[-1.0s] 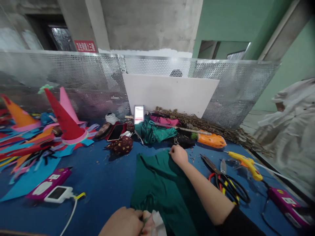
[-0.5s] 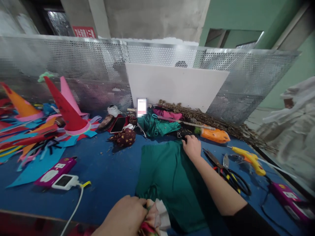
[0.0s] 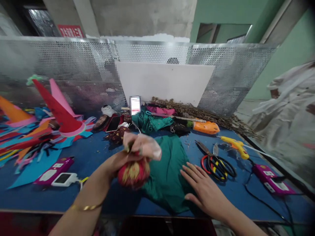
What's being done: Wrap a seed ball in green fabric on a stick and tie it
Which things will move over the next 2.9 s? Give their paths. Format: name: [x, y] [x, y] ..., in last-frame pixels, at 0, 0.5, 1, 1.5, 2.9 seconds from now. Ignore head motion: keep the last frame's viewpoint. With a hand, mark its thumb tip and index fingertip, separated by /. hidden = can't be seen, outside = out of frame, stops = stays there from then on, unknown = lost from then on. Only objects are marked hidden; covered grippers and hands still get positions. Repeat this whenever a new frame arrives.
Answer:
dark green fabric square: [165, 172] [168, 171] [171, 169] [166, 173] [162, 161]
pink floral cloth wrap: [137, 163] [137, 154] [136, 154] hidden [155, 142]
right hand: [187, 196]/[181, 173] [192, 212]/[186, 183] [156, 191]/[160, 185] [151, 231]/[146, 201] [158, 146]/[162, 135]

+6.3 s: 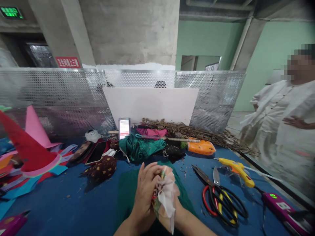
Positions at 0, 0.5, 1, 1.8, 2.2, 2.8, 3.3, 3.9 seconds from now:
pink floral cloth wrap: [163, 193] [171, 182] [171, 183] [172, 191] [170, 195] [168, 195] [168, 196] [172, 198]
left hand: [166, 192]/[170, 179] [159, 176]/[157, 165] [168, 184]/[164, 173] [180, 207]/[172, 181] [173, 207]/[174, 199] [155, 180]/[161, 186] [158, 195]/[165, 187] [179, 211]/[178, 194]

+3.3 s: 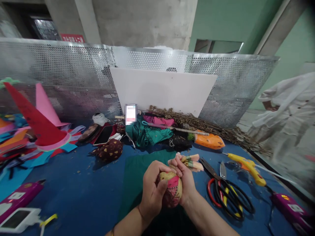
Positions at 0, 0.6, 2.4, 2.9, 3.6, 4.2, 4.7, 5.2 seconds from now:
dark green fabric square: [155, 195] [155, 195] [155, 195] [155, 195] [155, 195] [155, 195] [159, 190] [165, 190]
pink floral cloth wrap: [174, 182] [178, 184] [179, 174] [178, 177] [181, 171] [179, 170] [189, 164] [199, 157]
left hand: [166, 180]/[172, 174] [185, 197]/[186, 182] [167, 164]/[168, 160] [166, 164]/[168, 166] [162, 161]/[166, 156] [175, 171]/[170, 161] [196, 218]/[189, 205] [199, 223]/[200, 214]

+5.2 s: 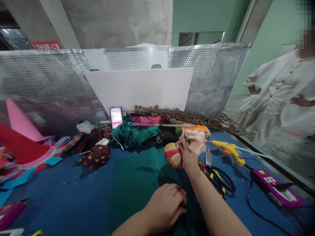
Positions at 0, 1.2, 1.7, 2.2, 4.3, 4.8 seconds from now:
dark green fabric square: [147, 189] [131, 186] stops
pink floral cloth wrap: [180, 151] [156, 177] [160, 174] [157, 174] [158, 169] [156, 169]
left hand: [185, 213]/[186, 205] [146, 162]/[154, 165] [145, 166]/[152, 164] [157, 180]/[151, 164] [159, 193]/[153, 155] [160, 192]/[159, 161]

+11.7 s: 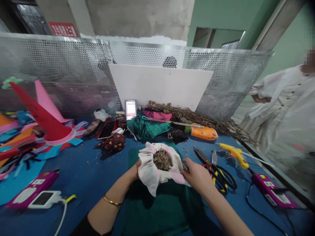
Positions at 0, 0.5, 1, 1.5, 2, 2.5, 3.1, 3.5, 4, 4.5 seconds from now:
pink floral cloth wrap: [159, 168] [153, 171] [153, 174] [153, 175] [152, 176] [154, 175] [154, 175] [155, 175] [155, 177] [152, 179]
right hand: [185, 170]/[183, 164] [161, 167]/[160, 152] [156, 164]/[160, 149] [154, 170]/[161, 148] [152, 172]/[160, 149] [152, 174]/[161, 147] [152, 170]/[160, 148] [157, 168]/[162, 147] [157, 166]/[162, 146] [156, 163]/[161, 145]

